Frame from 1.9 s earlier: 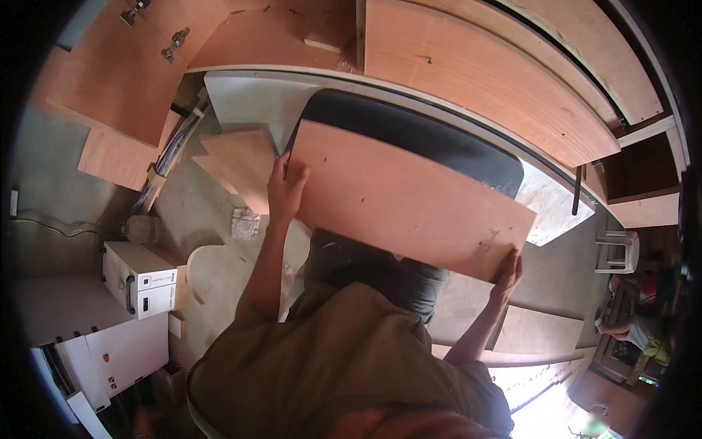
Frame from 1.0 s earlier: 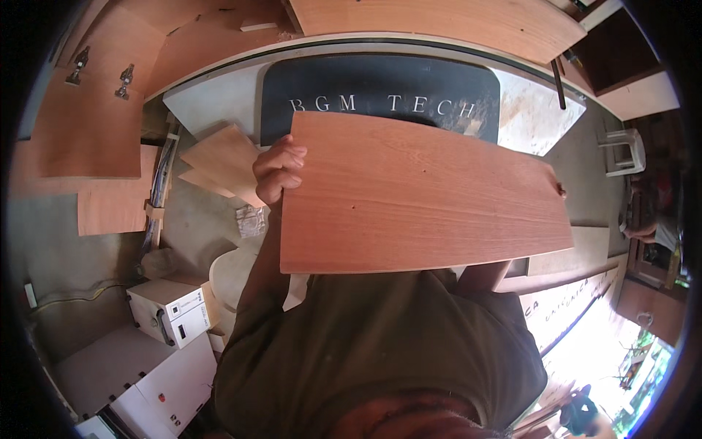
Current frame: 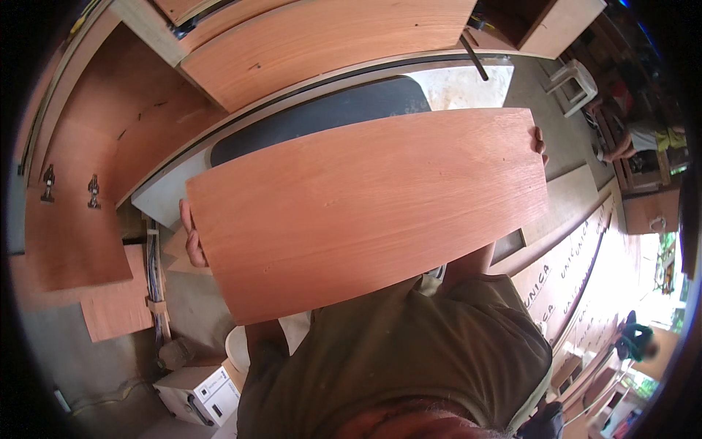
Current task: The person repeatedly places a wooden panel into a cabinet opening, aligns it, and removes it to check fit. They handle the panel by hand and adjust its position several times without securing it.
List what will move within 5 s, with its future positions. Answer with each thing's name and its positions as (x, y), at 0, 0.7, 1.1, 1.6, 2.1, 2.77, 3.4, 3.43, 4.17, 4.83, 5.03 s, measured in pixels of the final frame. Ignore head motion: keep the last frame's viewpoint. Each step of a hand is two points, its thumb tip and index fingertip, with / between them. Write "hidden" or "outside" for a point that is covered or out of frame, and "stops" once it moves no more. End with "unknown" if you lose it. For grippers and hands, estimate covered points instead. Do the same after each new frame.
rectangular plywood panel: (378, 206) (379, 183) (359, 126) outside outside outside outside outside outside outside outside
left hand: (222, 249)/(192, 232) (223, 211)/(214, 202) (208, 172)/(178, 162) (149, 13)/(120, 58) (174, 8)/(134, 50) (175, 14)/(141, 51) (177, 25)/(156, 56) (177, 25)/(155, 56) (182, 28)/(152, 45) (192, 35)/(180, 51) (195, 46)/(184, 60)
right hand: (550, 153)/(531, 133) (540, 151)/(523, 135) (529, 93)/(516, 82) outside outside outside outside outside outside outside outside

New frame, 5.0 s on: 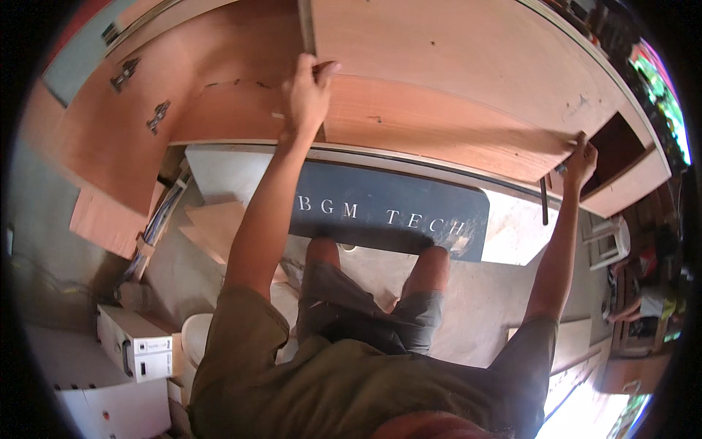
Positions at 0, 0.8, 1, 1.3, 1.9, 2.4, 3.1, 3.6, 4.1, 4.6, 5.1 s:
rectangular plywood panel: (474, 53) (460, 49) (464, 50) (462, 50) (462, 50) (463, 52) (460, 47) (466, 49) (469, 48) (470, 47) (459, 47)
left hand: (335, 64)/(316, 69) (317, 70)/(302, 74) (316, 68)/(305, 72) (316, 69)/(303, 72) (314, 69)/(303, 72) (318, 67)/(304, 70) (312, 69)/(299, 71) (317, 69)/(304, 70) (327, 68)/(312, 69) (327, 68)/(311, 70) (313, 69)/(302, 69)

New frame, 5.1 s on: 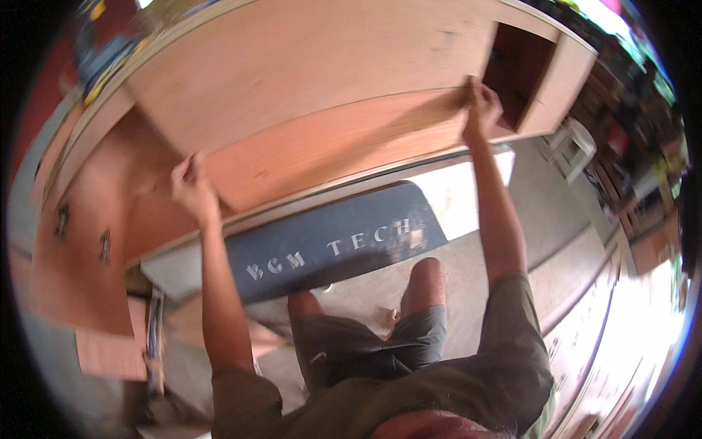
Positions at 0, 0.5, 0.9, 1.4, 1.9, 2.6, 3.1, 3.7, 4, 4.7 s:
left hand: (198, 153)/(192, 157) (198, 153)/(190, 158) (198, 153)/(190, 158) (198, 153)/(191, 159) (198, 153)/(190, 159) (198, 153)/(191, 158) (199, 152)/(191, 159) (203, 151)/(182, 155) (207, 153)/(178, 134) (270, 128)/(185, 125)

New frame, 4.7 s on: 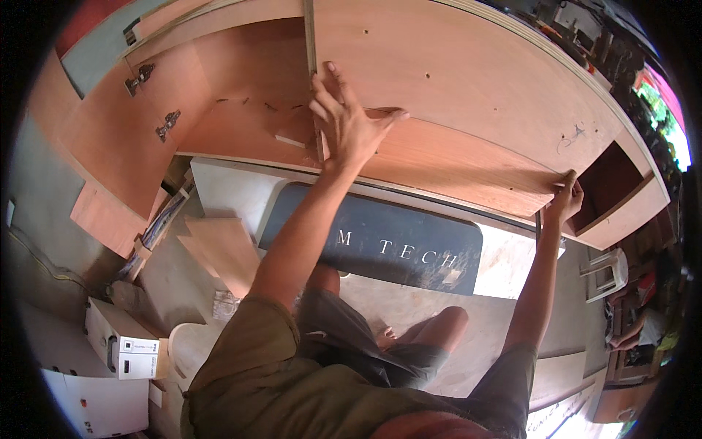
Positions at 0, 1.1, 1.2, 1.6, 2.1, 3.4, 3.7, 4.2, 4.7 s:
rectangular plywood panel: (469, 80) (476, 82) (474, 78) (468, 83) (471, 82) (449, 67) (449, 68) (434, 59) (424, 59)
left hand: (398, 115)/(329, 65) (407, 113)/(331, 67) (405, 114)/(328, 68) (395, 112)/(320, 67) (403, 116)/(325, 69) (350, 202)/(329, 184) (354, 204)/(339, 187) (426, 154)/(418, 131) (344, 112)/(326, 108)
right hand: (572, 171)/(569, 176) (448, 216)/(449, 211) (458, 222)/(457, 214) (610, 79)/(611, 70) (610, 72)/(615, 68) (468, 57)/(476, 29) (466, 58)/(473, 30) stops

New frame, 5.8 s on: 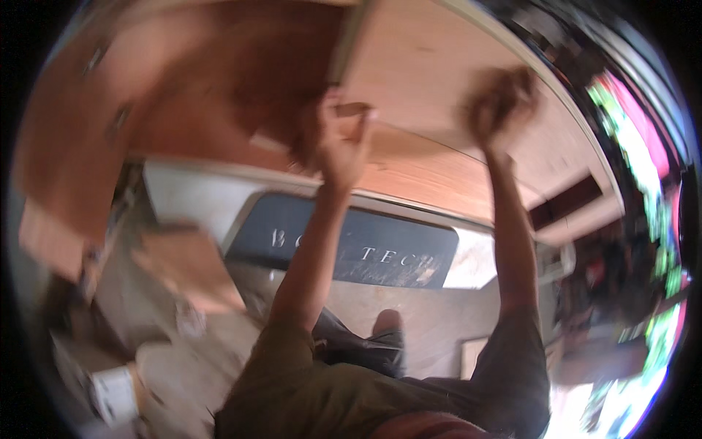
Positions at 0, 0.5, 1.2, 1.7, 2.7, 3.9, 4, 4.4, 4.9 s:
rectangular plywood panel: (472, 93) (496, 113) (487, 94) (483, 86) (480, 84) (500, 94) (501, 93) (503, 99) (416, 62)
left hand: (377, 113)/(344, 93) (365, 87)/(312, 62) (335, 73)/(279, 73) (305, 72)/(267, 73) (295, 68)/(262, 82) (347, 75)/(287, 52) (345, 74)/(284, 51) (364, 82)/(304, 49) (352, 85)/(285, 54)
right hand: (486, 97)/(507, 78) (483, 99)/(517, 90) (526, 175)/(534, 185) (526, 177)/(531, 185) (527, 178)/(531, 185) (528, 179)/(531, 186) (528, 180)/(531, 187) (525, 183)/(529, 187) (443, 246)/(440, 248)

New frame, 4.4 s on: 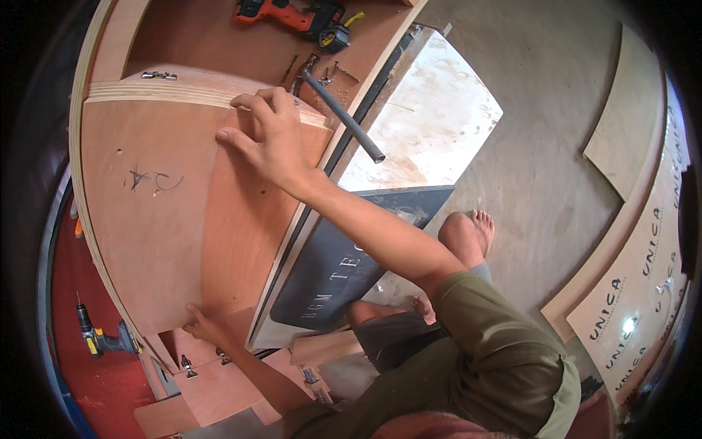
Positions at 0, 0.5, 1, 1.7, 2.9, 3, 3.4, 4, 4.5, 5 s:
rectangular plywood panel: (148, 219) (176, 208) (193, 198) (173, 223) (167, 261) (167, 260) (171, 233) (173, 250) (165, 272) (170, 242)
small dark screw: hidden hidden hidden hidden hidden hidden hidden hidden (237, 284) (217, 309)
left hand: (188, 302)/(183, 315) (193, 300)/(187, 318) (198, 294)/(187, 315) (204, 284)/(192, 318) (212, 275)/(197, 302) (212, 273)/(198, 299) (228, 299)/(222, 300) (239, 278)/(236, 275) (236, 283)/(234, 283) (218, 314)/(219, 306)
right hand: (224, 139)/(239, 107) (344, 227)/(350, 224) (359, 205)/(363, 200) (359, 210)/(361, 199) (104, 214)/(91, 207) (106, 215)/(92, 208) (113, 234)/(97, 233) (119, 252)/(102, 253) (121, 269)/(100, 269) (166, 220)/(122, 212)

